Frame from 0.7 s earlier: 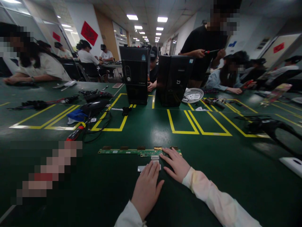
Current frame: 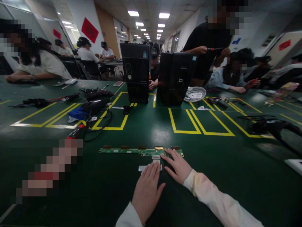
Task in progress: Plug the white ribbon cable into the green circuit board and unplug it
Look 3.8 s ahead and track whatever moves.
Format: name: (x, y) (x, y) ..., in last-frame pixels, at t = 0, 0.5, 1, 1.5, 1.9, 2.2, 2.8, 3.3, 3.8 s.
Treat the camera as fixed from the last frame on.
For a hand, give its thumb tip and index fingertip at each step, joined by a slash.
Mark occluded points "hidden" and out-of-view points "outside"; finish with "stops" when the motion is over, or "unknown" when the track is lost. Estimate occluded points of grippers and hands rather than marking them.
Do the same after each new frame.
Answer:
long green circuit board: (141, 151) (142, 151) (141, 151) (142, 151) (141, 151) (142, 151) (141, 150) (141, 151) (163, 152)
white ribbon cable: (143, 169) (141, 168) (158, 167) (158, 167) (150, 169) (145, 174) (145, 174) (145, 174) (169, 175)
left hand: (162, 182)/(160, 166) (159, 177)/(161, 166) (155, 174)/(161, 165) (155, 174)/(160, 163) (149, 170)/(153, 158) (124, 177)/(127, 164) (120, 177)/(122, 165) stops
right hand: (166, 167)/(161, 156) (166, 167)/(161, 156) (166, 168)/(161, 156) (166, 168)/(161, 156) (166, 168)/(161, 156) (166, 168)/(161, 155) (166, 167)/(161, 156) (166, 167)/(162, 155) (189, 175)/(184, 158)

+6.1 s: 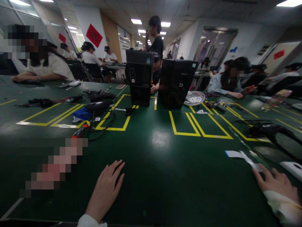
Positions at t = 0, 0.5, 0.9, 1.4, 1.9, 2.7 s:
white ribbon cable: hidden hidden (242, 162) (236, 165) (176, 167) (142, 179)

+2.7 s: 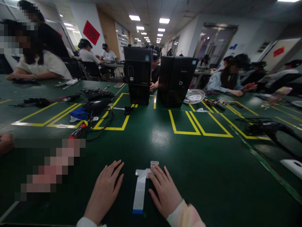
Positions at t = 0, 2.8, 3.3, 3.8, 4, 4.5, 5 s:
long green circuit board: (252, 152) hidden (236, 158) (227, 154) (213, 151) (174, 147) (153, 149)

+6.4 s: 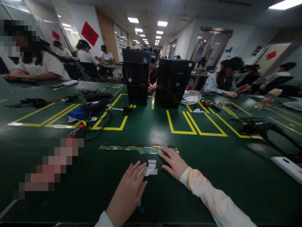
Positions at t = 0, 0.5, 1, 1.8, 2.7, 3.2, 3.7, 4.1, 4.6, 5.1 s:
long green circuit board: (139, 149) (141, 150) (141, 150) (140, 150) (140, 150) (140, 151) (140, 150) (140, 150) (167, 152) (197, 153)
white ribbon cable: (148, 172) (139, 170) (141, 166) (142, 166) (157, 165) (158, 165) (144, 171) (144, 171) (170, 173) (193, 168)
left hand: (144, 181)/(150, 168) (156, 182)/(158, 168) (160, 179)/(160, 165) (159, 177)/(160, 164) (155, 173)/(160, 162) (154, 170)/(161, 161) (125, 178)/(128, 165) stops

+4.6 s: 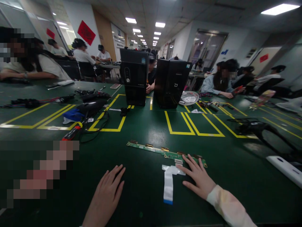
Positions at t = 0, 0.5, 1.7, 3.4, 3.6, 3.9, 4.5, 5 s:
long green circuit board: (166, 153) (197, 154) hidden (241, 149) stops
white ribbon cable: (169, 175) (192, 169) hidden (226, 144) stops
right hand: (183, 182)/(177, 165) (209, 183)/(205, 167) unknown

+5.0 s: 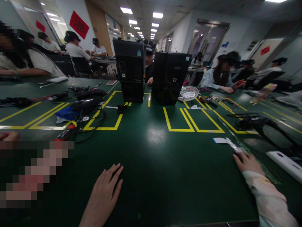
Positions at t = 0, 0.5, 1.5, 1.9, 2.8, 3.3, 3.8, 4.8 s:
long green circuit board: (241, 145) (241, 145) (241, 145) (241, 145) (241, 145) (241, 145) (241, 145) (234, 149)
white ribbon cable: (226, 141) (227, 141) (226, 141) (227, 146) (162, 170) (131, 182) stops
right hand: (235, 153)/(236, 152) (236, 150)/(244, 149) (237, 151)/(238, 149) (237, 152)/(236, 152) (173, 177)/(169, 165) (142, 197)/(138, 175) (204, 158)/(209, 150) (242, 164)/(240, 157)

